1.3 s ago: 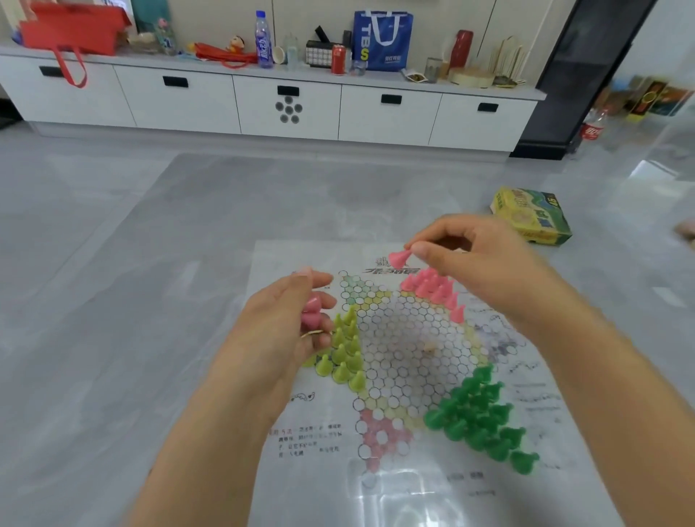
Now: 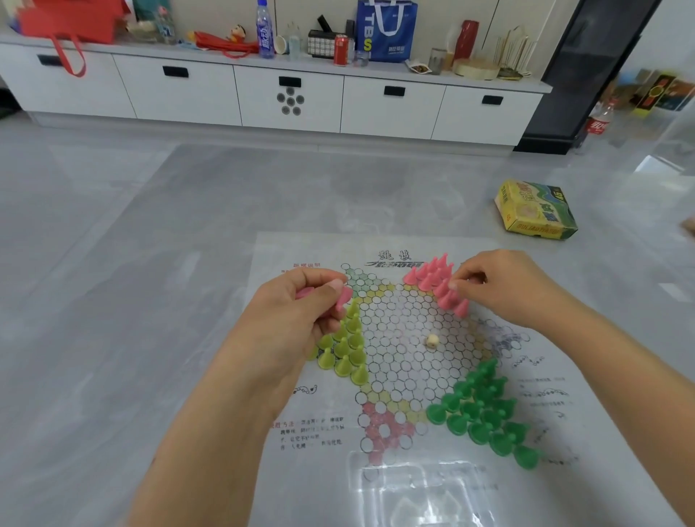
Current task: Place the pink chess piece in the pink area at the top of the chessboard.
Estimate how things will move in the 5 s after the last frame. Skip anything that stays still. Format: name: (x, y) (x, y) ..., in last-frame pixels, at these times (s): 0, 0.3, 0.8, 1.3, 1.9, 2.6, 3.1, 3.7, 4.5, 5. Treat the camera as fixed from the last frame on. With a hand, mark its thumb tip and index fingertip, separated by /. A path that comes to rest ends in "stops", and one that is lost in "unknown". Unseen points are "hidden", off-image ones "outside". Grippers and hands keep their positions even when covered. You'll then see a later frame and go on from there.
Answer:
pink cone game piece: (342, 294) (352, 293) (347, 294) (431, 284) (433, 290) (433, 290) hidden hidden hidden hidden
pink cone game piece: hidden hidden hidden (326, 311) (326, 304) (323, 304) (340, 306) (331, 297) (415, 285) (414, 288)
left hand: (341, 282)/(351, 282) (349, 280)/(356, 288) (343, 277)/(351, 287) (329, 293)/(350, 273) (330, 270)/(339, 291) (327, 281)/(345, 285) (341, 281)/(366, 284) (332, 279)/(351, 288) (319, 251)/(346, 277) (314, 249)/(344, 284)
right hand: (450, 282)/(445, 293) (393, 283)/(380, 283) (343, 288)/(342, 292) (432, 278)/(427, 286) (433, 281)/(422, 289) (432, 281)/(422, 290) (351, 269)/(339, 275) (325, 284)/(329, 293) (415, 277)/(413, 284) (421, 277)/(415, 285)

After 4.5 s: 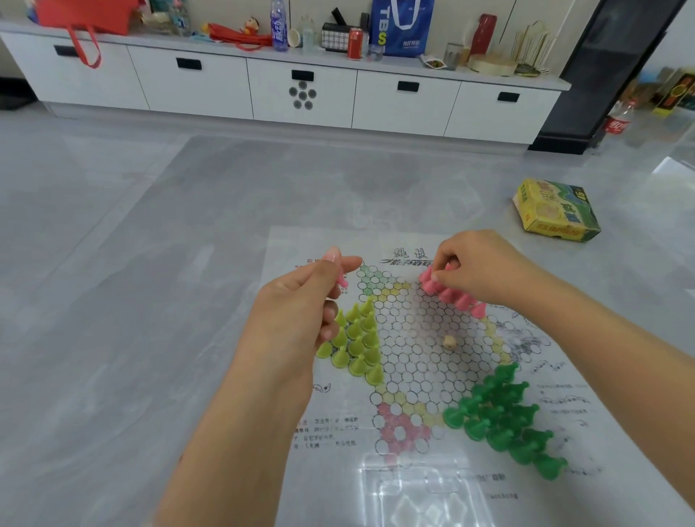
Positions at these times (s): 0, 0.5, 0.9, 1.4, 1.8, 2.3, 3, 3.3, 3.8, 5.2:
pink cone game piece: (341, 283) (340, 279) (340, 281) (348, 275) (351, 286) (343, 279) (415, 278) stops
small cream die: (448, 341) (448, 341) (448, 341) (448, 341) (448, 341) (448, 341) (448, 341) (448, 341) (448, 341) (435, 334)
left hand: (339, 247)/(368, 275) (334, 245)/(366, 281) (334, 252)/(347, 289) (343, 250)/(373, 270) (346, 241)/(367, 286) (328, 241)/(363, 279) (291, 330)/(285, 287) (290, 329)/(287, 287) (294, 327)/(289, 288) (296, 326)/(287, 288)
right hand: (433, 276)/(430, 283) (438, 276)/(432, 285) (438, 274)/(432, 283) (435, 263)/(428, 268) (350, 282)/(345, 280) (331, 272)/(341, 278) (416, 268)/(411, 274) (416, 270)/(413, 276) (417, 270)/(414, 280) (427, 330)/(421, 329)

